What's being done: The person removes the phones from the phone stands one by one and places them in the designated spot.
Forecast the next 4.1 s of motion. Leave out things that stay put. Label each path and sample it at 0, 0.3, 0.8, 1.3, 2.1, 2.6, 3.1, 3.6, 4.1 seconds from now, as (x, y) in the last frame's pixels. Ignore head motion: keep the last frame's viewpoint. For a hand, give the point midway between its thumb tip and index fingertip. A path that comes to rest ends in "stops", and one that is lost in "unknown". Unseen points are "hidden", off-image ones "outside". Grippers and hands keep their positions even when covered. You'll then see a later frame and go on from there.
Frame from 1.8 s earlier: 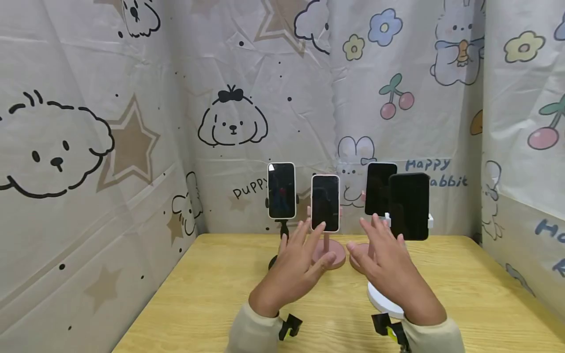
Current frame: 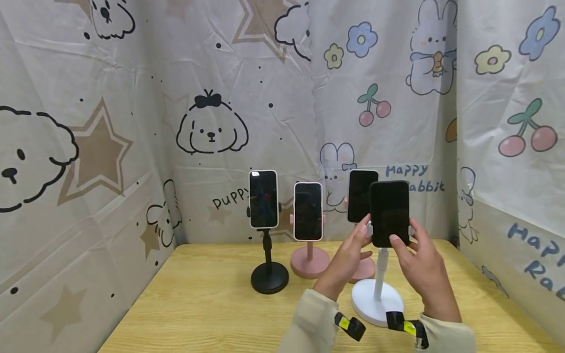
black phone: (389, 214) (388, 214) (376, 217) (351, 222) (318, 230) (310, 232) (310, 232) (311, 235) (310, 239)
white phone stand: (380, 275) (379, 275) (369, 279) (347, 285) (319, 294) (309, 299) stops
left hand: (358, 218) (357, 219) (345, 221) (321, 228) (288, 234) (281, 237) (289, 243) (289, 246) (288, 251)
right hand: (392, 225) (390, 226) (379, 227) (356, 231) (326, 241) (319, 244) (312, 233) (314, 237) (310, 239)

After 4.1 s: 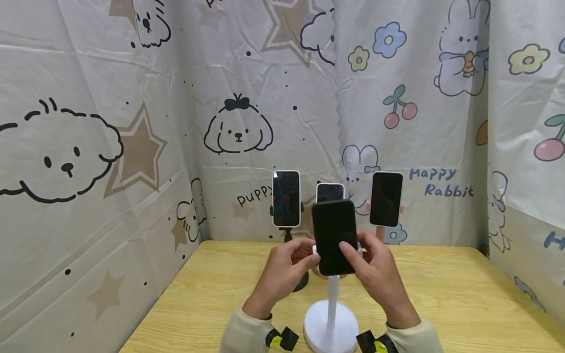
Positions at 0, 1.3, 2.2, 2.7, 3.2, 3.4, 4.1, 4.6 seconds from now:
black phone: (335, 237) (342, 246) (346, 247) (348, 243) (339, 249) (341, 250) (394, 237) (414, 253)
right hand: (334, 238) (337, 234) (344, 235) (350, 235) (343, 239) (344, 239) (394, 227) (413, 239)

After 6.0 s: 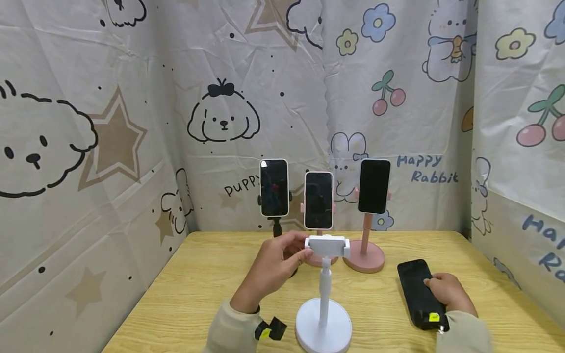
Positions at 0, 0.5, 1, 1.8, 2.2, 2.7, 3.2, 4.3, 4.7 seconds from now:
black phone: hidden hidden (417, 306) (432, 309) stops
white phone stand: (325, 291) (324, 291) (325, 292) (324, 292) (325, 292) (325, 293) (325, 293) (312, 282) (283, 268)
left hand: (305, 243) (305, 243) (305, 244) (306, 244) (311, 249) (320, 261) (325, 265) (307, 259) (278, 245)

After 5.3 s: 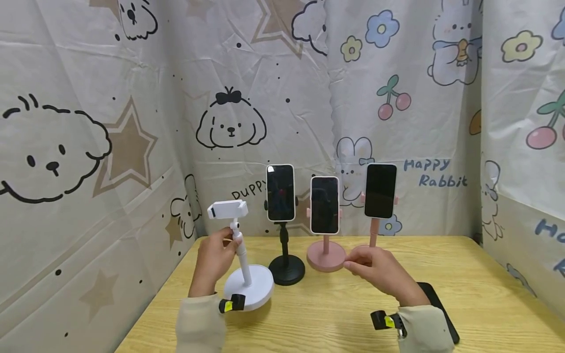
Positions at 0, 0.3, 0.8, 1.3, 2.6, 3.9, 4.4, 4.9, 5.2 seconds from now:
white phone stand: (243, 257) (227, 256) (207, 260) (198, 265) stops
left hand: (236, 234) (221, 233) (198, 236) (190, 241) (186, 237) (247, 201) (259, 195) stops
right hand: (336, 261) (337, 262) (337, 264) (338, 265) (338, 266) (293, 213) (282, 203) stops

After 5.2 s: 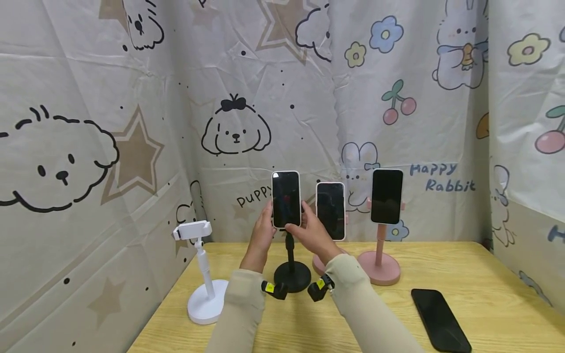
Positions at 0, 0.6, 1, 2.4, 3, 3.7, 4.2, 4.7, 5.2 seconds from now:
phone in a white case: (286, 200) (286, 205) (288, 210) (318, 233) (325, 237) (325, 237) (325, 236) (332, 238) (334, 239)
black phone stand: (290, 255) (290, 260) (292, 267) (319, 299) (326, 304) (326, 304) (325, 304) (330, 306) (333, 307)
left hand: (267, 200) (266, 207) (269, 217) (293, 245) (300, 250) (300, 248) (300, 248) (306, 253) (309, 254)
right hand: (289, 211) (292, 217) (297, 223) (329, 244) (338, 248) (336, 246) (332, 241) (331, 235) (334, 230)

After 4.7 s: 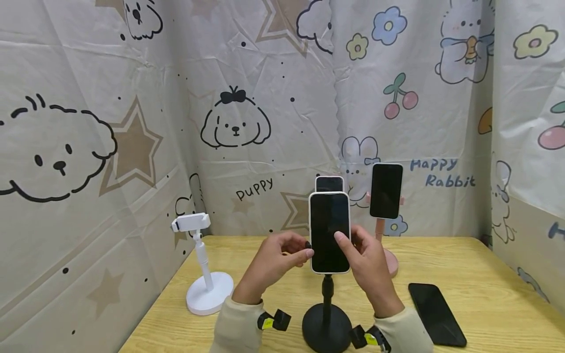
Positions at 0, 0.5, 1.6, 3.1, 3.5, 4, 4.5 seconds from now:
phone in a white case: (330, 232) (333, 233) (335, 234) (336, 239) (331, 242) (327, 246) (366, 234)
right hand: (329, 229) (332, 224) (337, 223) (339, 232) (335, 233) (330, 235) (367, 225)

